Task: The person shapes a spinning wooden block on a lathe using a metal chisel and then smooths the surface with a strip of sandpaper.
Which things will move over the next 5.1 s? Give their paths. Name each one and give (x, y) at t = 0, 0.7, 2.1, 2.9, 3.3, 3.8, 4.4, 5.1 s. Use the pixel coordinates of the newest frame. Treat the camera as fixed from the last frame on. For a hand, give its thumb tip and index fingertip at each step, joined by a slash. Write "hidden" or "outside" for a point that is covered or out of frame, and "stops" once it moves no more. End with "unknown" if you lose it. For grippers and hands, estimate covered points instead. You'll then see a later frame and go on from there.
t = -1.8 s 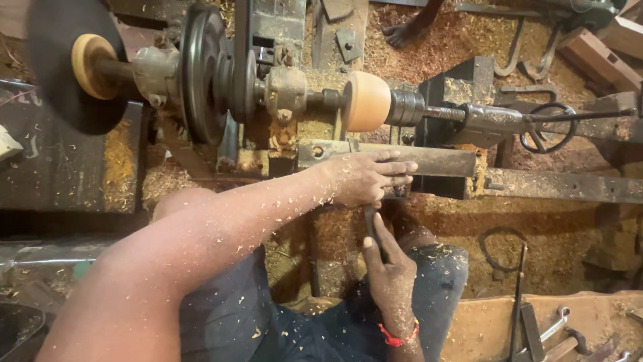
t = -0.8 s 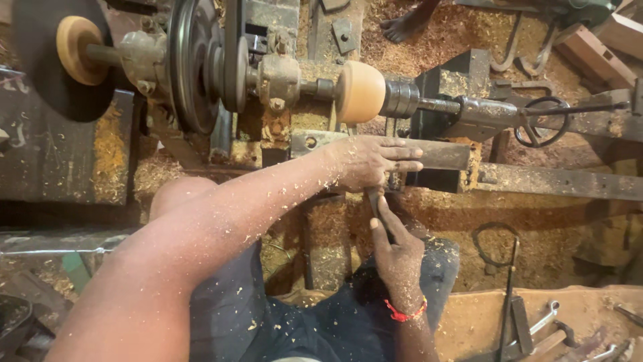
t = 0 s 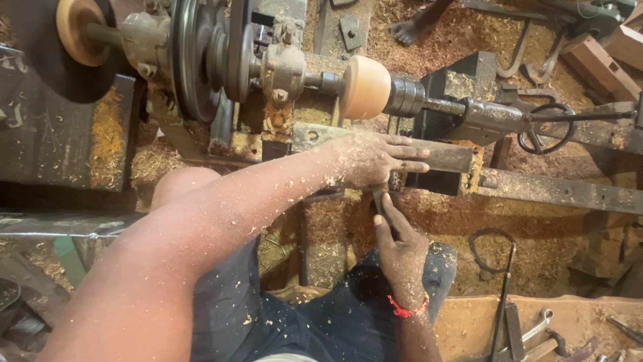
short flat metal chisel: (380, 198) (402, 184) (413, 178) (468, 161) (458, 173) (456, 179) (447, 187) (433, 182)
left hand: (369, 195)/(376, 181) (382, 188)/(379, 175) (391, 179)/(415, 170) (386, 185)/(377, 177) (376, 180)/(387, 173) (392, 189)/(408, 177) (378, 184)/(402, 175) (386, 180)/(382, 172)
right hand: (379, 218)/(388, 197) (389, 210)/(398, 189) (394, 210)/(404, 189) (396, 208)/(405, 187) (397, 207)/(405, 187) (399, 208)/(407, 188) (393, 210)/(402, 190) (387, 211)/(397, 192)

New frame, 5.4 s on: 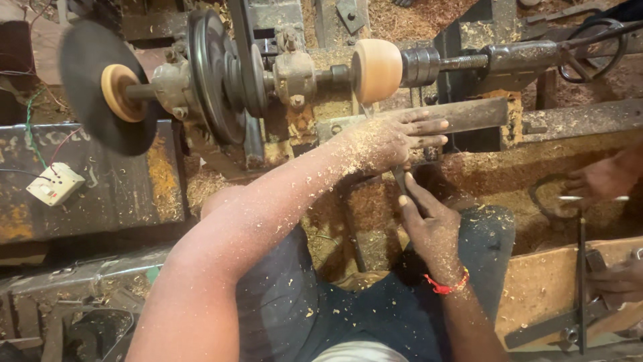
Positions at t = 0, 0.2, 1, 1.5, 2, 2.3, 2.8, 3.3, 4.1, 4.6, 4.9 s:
short flat metal chisel: (399, 178) (396, 179) (439, 188) (534, 262) (558, 323) (571, 317) stops
long thin metal chisel: (582, 277) (582, 277) (582, 277) (582, 277) (582, 277) (582, 277) (619, 273) (390, 235) (391, 217) (381, 211) (372, 209)
left hand: (402, 175)/(408, 158) (405, 180)/(406, 163) (406, 3)/outside (413, 115)/(399, 74) (435, 112)/(418, 83) (421, 112)/(406, 84) (334, 258)/(326, 239) (394, 260)/(430, 237) (406, 197)/(403, 178) (404, 169)/(404, 161) (398, 171)/(393, 165)
right hand: (404, 200)/(411, 179) (401, 200)/(409, 176) (433, 219)/(449, 189) (472, 279)/(496, 259) (488, 313)/(505, 314) (461, 308)/(473, 323) (565, 300)/(540, 311) (409, 315)/(410, 299) (402, 320)/(411, 285) (385, 313)/(399, 276) (365, 305)/(385, 268)

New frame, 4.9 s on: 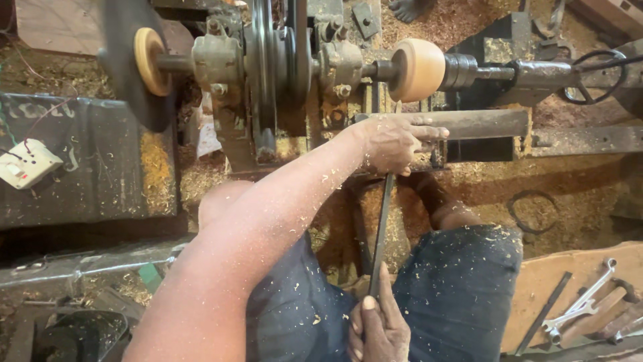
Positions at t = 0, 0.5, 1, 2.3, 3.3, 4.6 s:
left hand: (399, 172)/(394, 165) (396, 167)/(393, 162) (396, 172)/(402, 161) (398, 174)/(408, 161) (400, 169)/(419, 166) (389, 168)/(403, 165)
right hand: (365, 302)/(384, 266) (359, 301)/(375, 265) (359, 296)/(375, 262) (357, 294)/(374, 260) (360, 293)/(376, 259) (364, 289)/(378, 256)

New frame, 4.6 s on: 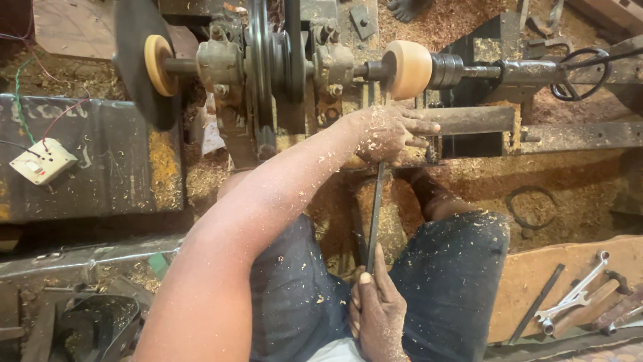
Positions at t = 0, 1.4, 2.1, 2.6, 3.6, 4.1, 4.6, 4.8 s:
left hand: (391, 163)/(404, 159) (392, 164)/(408, 153) (391, 165)/(395, 152) (390, 163)/(401, 152) (385, 160)/(400, 149) (389, 162)/(404, 145) (391, 161)/(403, 143) (390, 162)/(396, 148)

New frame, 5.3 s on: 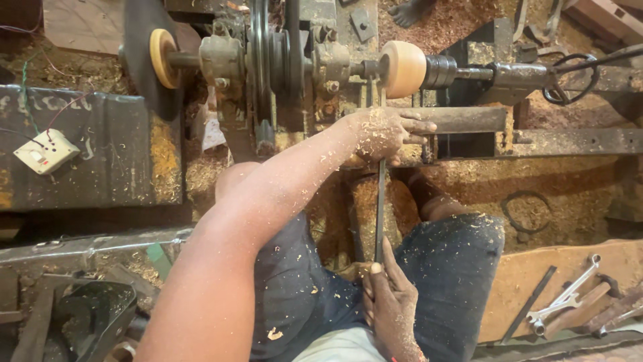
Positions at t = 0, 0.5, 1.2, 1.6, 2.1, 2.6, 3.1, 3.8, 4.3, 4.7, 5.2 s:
short flat metal chisel: (529, 304) (529, 304) (529, 304) (529, 304) (529, 304) (529, 304) (529, 304) (506, 282) (507, 295) (540, 262) (474, 159)
long thin metal chisel: (381, 190) (383, 193) (431, 242) (477, 313) (593, 318) outside (639, 279) (593, 202) stops
left hand: (391, 164)/(406, 151) (388, 167)/(395, 154) (378, 200)/(410, 190) (240, 250)/(219, 229) (363, 205)/(362, 196) (426, 105)/(441, 59) (425, 90)/(421, 70) (411, 248)/(392, 237) (365, 232)/(361, 222) (516, 274)/(527, 263) (450, 189)/(451, 195)
right hand: (373, 269)/(383, 239) (374, 272)/(385, 242) (421, 292)/(431, 264) (395, 294)/(410, 267) (499, 294)/(508, 290) (484, 314)/(481, 318) (477, 313)/(476, 315) (485, 310)/(489, 310) (479, 307)/(480, 311) (482, 295)/(490, 298) (450, 231)/(461, 197)

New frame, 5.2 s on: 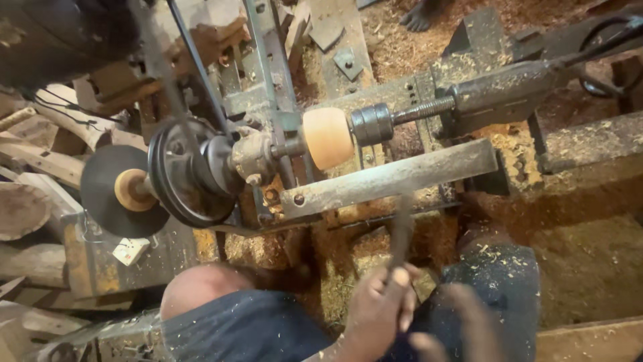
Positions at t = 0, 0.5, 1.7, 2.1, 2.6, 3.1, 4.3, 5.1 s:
short flat metal chisel: (400, 246) (362, 235) (337, 241) stops
left hand: (402, 276)/(414, 279) (368, 269)/(362, 222) (358, 232)/(345, 227) (356, 231)/(343, 230) (356, 230)/(340, 228) (357, 228)/(341, 225) stops
right hand: (412, 334)/(432, 278) (379, 294)/(388, 256) (326, 275)/(337, 240) (322, 273)/(336, 240) (321, 273)/(333, 240) (325, 271)/(325, 256) (344, 269)/(340, 273) (338, 260)/(331, 287)

